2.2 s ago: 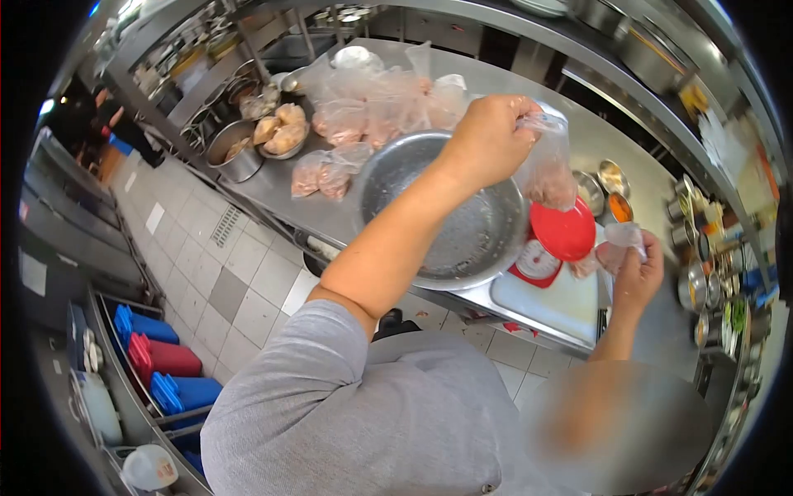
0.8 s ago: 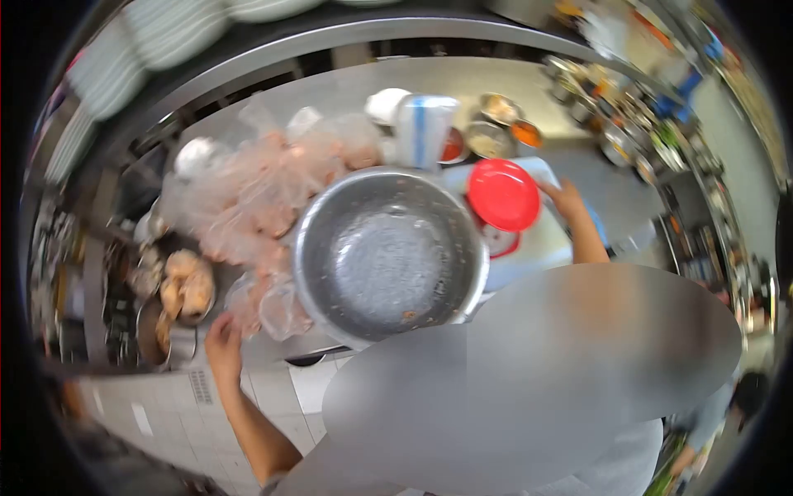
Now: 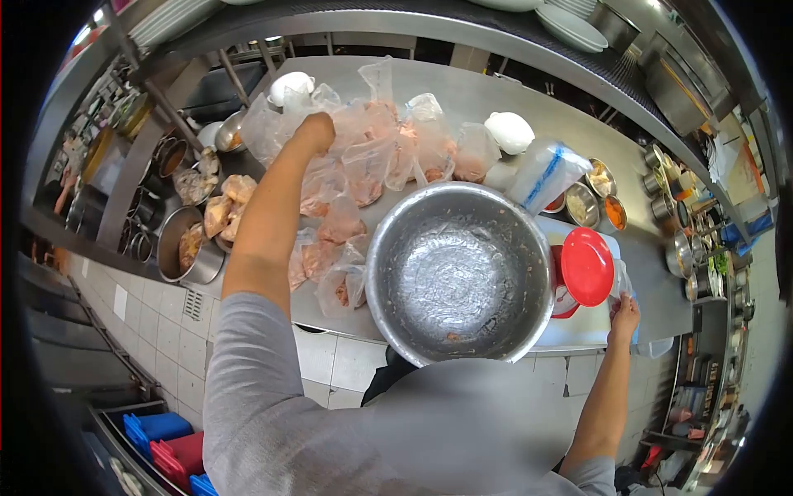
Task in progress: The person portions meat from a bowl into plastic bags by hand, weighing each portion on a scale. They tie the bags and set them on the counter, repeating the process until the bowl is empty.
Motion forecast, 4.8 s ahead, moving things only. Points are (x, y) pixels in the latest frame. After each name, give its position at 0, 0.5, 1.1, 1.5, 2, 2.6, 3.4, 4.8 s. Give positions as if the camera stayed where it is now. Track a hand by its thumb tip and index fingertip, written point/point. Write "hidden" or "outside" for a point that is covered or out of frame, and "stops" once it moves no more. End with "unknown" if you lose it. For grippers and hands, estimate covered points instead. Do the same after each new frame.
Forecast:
clear plastic bag of meat: hidden hidden (510, 184) (627, 274) (625, 278) (650, 310) (613, 290) (608, 285)
left hand: (331, 130)/(332, 130) (354, 129)/(351, 125) (547, 102)/(537, 95) (667, 224)/(659, 210) (657, 242)/(647, 223) (686, 271)/(684, 260) (617, 272)/(614, 267) (608, 270)/(605, 265)
right hand: (625, 293)/(618, 295) (619, 296)/(612, 299) (624, 308)/(618, 306) (620, 327)/(613, 323) (601, 353)/(595, 350) (594, 352)/(588, 349) (597, 358)/(591, 356) (580, 372)/(572, 372)

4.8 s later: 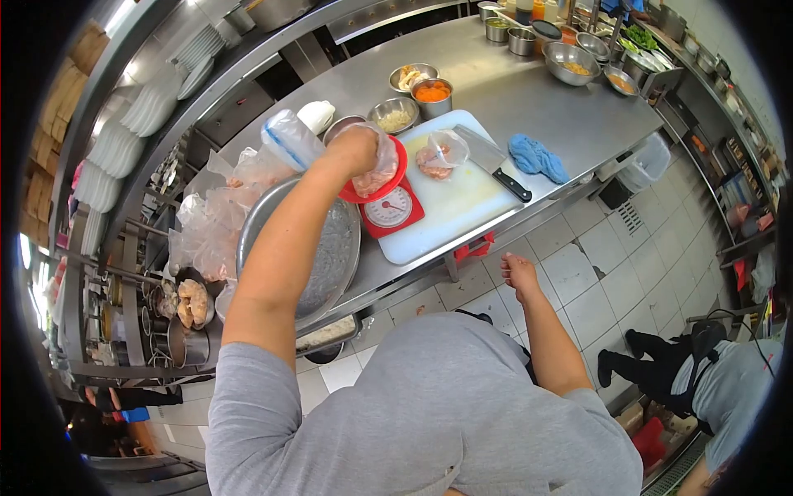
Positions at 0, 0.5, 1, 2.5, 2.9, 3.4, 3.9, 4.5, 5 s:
clear plastic bag of meat: (375, 165) (366, 162) (363, 158) (360, 161) (355, 162) (355, 164) (356, 167) (355, 166) (350, 170)
left hand: (364, 155)/(367, 152) (361, 144)/(359, 138) (342, 115)/(336, 119) (359, 167)/(348, 155) (354, 147)/(346, 135) (348, 175)/(345, 175) (343, 167)/(347, 164) stops
right hand: (507, 254)/(501, 259) (514, 306)/(520, 310) (532, 337)/(537, 347) (530, 344)/(536, 353) (526, 329)/(532, 336) (528, 342)/(535, 348) (524, 333)/(529, 339) (524, 342)/(531, 348) (525, 338)/(530, 345)

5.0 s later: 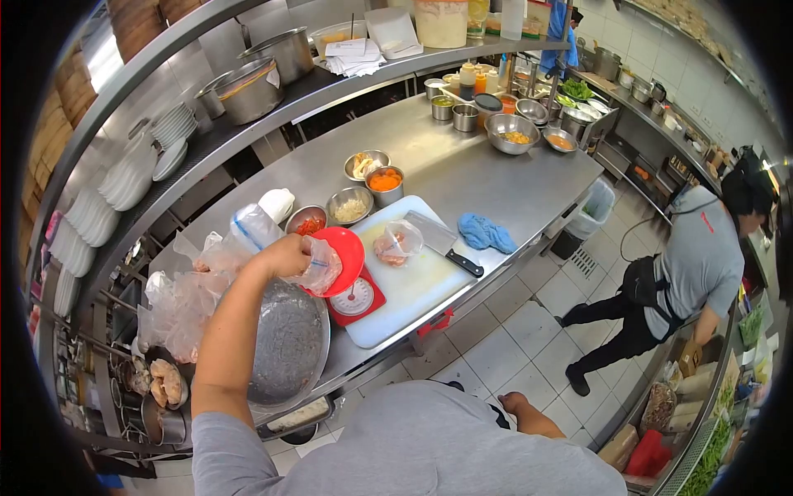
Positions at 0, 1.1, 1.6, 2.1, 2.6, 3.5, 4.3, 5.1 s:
left hand: (307, 266)/(309, 263) (302, 253)/(302, 246) (282, 226)/(283, 223) (299, 262)/(295, 255) (299, 248)/(296, 243) (308, 263)/(309, 262) (304, 264)/(302, 257) (289, 249)/(290, 246)

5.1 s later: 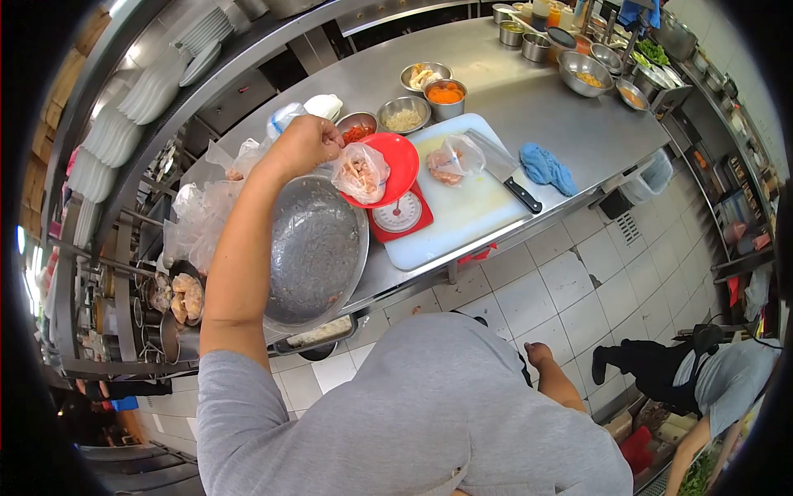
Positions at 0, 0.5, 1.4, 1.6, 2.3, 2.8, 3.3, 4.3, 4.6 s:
clear plastic bag of meat: (361, 172) (364, 176) (361, 176) (360, 175) (372, 181) (361, 175) (361, 174) (366, 177) (387, 176)
left hand: (333, 152)/(334, 148) (346, 147)/(342, 141) (337, 168)/(332, 166) (340, 164)/(338, 161) (366, 172)/(365, 164) (355, 152)/(358, 150) (345, 133)/(347, 137) (359, 154)/(357, 147) (388, 177)/(385, 171)
right hand: (525, 343)/(529, 351) (526, 346)/(530, 353) (525, 346)/(529, 352) (523, 344)/(528, 348) (500, 310)/(505, 310) (514, 323)/(521, 325) (491, 295)/(496, 292) (392, 167)/(402, 167) (399, 165)/(403, 173)

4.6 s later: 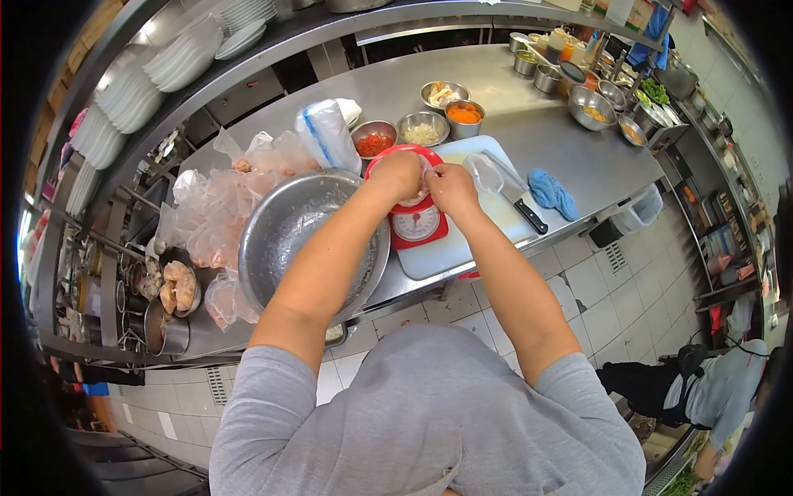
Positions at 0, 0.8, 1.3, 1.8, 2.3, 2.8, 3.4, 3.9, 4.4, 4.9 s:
clear plastic bag of meat: (419, 184) (402, 180) (406, 181) (409, 183) (411, 182) (418, 184) (399, 182) (407, 183) stops
strip of raw meat: hidden hidden hidden (403, 116) (401, 136) (400, 153) (394, 139) (397, 111) (405, 83) (405, 82)
left hand: (416, 186)/(413, 179) (402, 142)/(398, 139) (411, 146)/(406, 145) (405, 116)/(409, 106) (393, 156)/(388, 154) (405, 144)/(399, 144) (391, 99)/(391, 102) (382, 10)/(383, 11) outside outside
right hand: (430, 175)/(431, 184) (432, 165)/(435, 173) (439, 167)/(441, 176) (446, 166)/(448, 177) (449, 182)/(449, 186) (439, 181)/(442, 167) (408, 173)/(405, 168) (414, 163)/(413, 157) (387, 134)/(399, 116) (398, 95)/(393, 100)

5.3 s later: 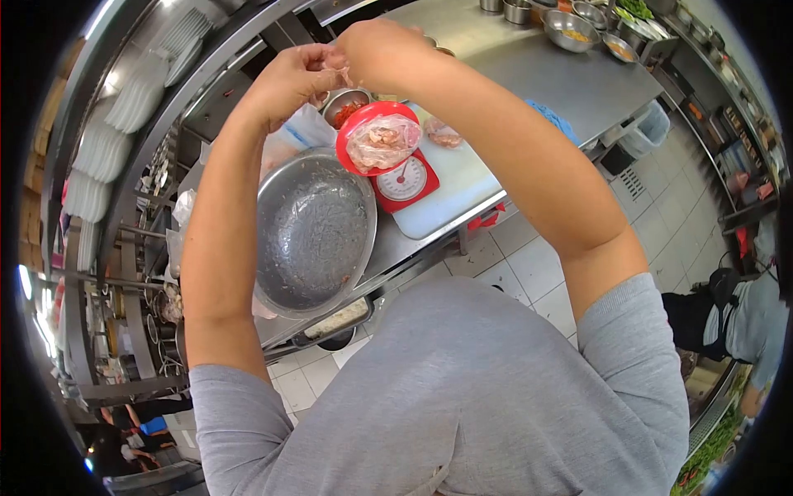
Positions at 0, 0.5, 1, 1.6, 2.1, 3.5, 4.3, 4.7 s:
strip of raw meat: (346, 77) (364, 89) (385, 109) (369, 79) (394, 41) (389, 77) (472, 76) (438, 89)
left hand: (345, 82)/(348, 69) (360, 76)/(365, 75) (386, 117)/(365, 77) (383, 130)/(381, 121) (377, 131)/(379, 116) (375, 80)/(366, 65) (362, 116)/(363, 111) (399, 53)/(385, 42)
right hand: (341, 74)/(352, 68) (378, 73)/(372, 46) (395, 114)/(388, 105) (371, 49)/(369, 43) outside (399, 79)/(398, 68) (448, 28)/(450, 28) (411, 59)/(405, 48)

